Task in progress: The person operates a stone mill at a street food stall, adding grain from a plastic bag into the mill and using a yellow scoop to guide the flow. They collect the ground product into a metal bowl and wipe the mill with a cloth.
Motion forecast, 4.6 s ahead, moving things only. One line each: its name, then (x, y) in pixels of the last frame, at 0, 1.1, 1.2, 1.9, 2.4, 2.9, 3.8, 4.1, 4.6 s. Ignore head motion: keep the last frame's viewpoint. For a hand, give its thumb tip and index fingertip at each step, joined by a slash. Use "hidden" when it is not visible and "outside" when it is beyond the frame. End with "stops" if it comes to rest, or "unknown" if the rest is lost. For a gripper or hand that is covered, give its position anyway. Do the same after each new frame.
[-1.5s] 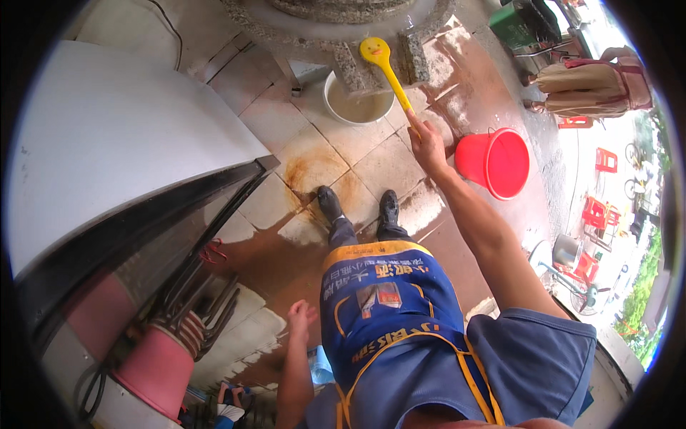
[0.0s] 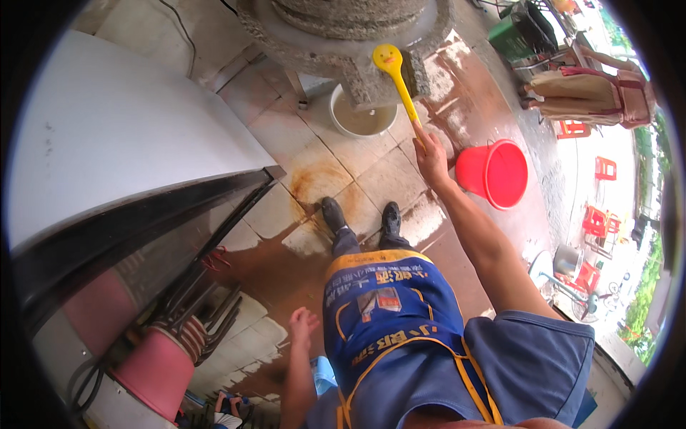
yellow long-handled duck brush: (402, 88) (401, 109) (402, 103) (359, 100) (374, 101) (375, 112) (385, 111) (384, 104) (391, 102)
grey-white cleaning cloth: hidden outside outside outside hidden (447, 57) (372, 98) (374, 71) (377, 64)
left hand: (305, 309)/(305, 306) (303, 271)/(301, 267) (304, 259)/(303, 255) (369, 111)/(369, 116) (378, 120)/(380, 131) (384, 132)/(387, 134) (395, 124)/(399, 126) (395, 114)/(396, 115) (397, 126)/(404, 132)
right hand: (415, 141)/(412, 121) (409, 138)/(403, 126) (407, 136)/(404, 123) outside unknown

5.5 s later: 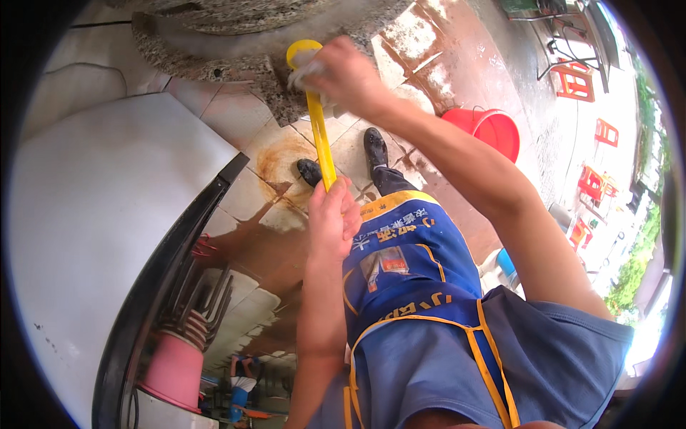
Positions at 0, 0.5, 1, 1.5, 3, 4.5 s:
yellow long-handled duck brush: (318, 127) (312, 125) (313, 131) (314, 113) (224, 173) hidden
grey-white cleaning cloth: (311, 79) (302, 46) (298, 41) (328, 79) (246, 156) outside
left hand: (341, 180)/(345, 184) (339, 184)/(345, 188) (338, 180)/(341, 184) (347, 153)/(349, 159) (197, 205)/(183, 207) unknown
right hand: (312, 77)/(312, 64) (303, 54)/(301, 43) (294, 53)/(296, 38) (303, 46)/(296, 54) (276, 136)/(261, 128) outside

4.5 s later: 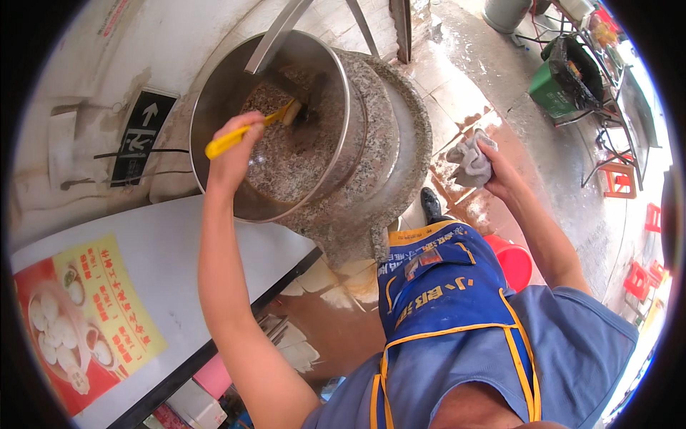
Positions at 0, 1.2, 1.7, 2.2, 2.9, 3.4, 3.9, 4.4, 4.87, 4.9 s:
yellow long-handled duck brush: (257, 124) (276, 162) stops
grey-white cleaning cloth: (472, 160) (271, 87) (260, 126) (289, 84) (346, 66) (378, 85) (395, 101) (408, 140) (286, 76) (276, 86)
left hand: (260, 132)/(262, 118) (204, 184)/(191, 177) (205, 185)/(190, 175) (198, 181)/(185, 177) (187, 176)/(173, 170) (181, 179)/(166, 173) (183, 173)/(168, 167) (188, 179)/(173, 173) (200, 183)/(183, 176) (201, 183)/(184, 176)
right hand: (479, 140)/(466, 143) (281, 88)/(271, 90) (276, 121)/(278, 125) (305, 90)/(299, 94) (363, 80)/(362, 80) (386, 100)/(388, 97) (399, 117)/(402, 113) (408, 137)/(409, 134) (291, 77)/(290, 77) (283, 85)/(282, 84)

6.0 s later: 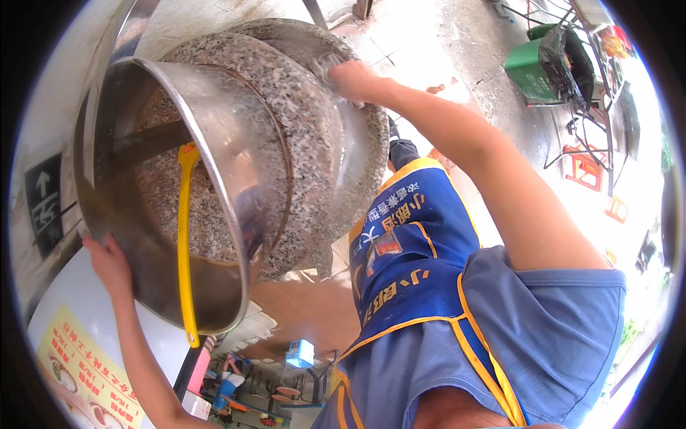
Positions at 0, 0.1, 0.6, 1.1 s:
grey-white cleaning cloth: (327, 73) (334, 82) (351, 151) (356, 139)
right hand: (339, 90)/(340, 86) (345, 104)/(347, 99) (353, 180)/(350, 167) (362, 149)/(356, 139)

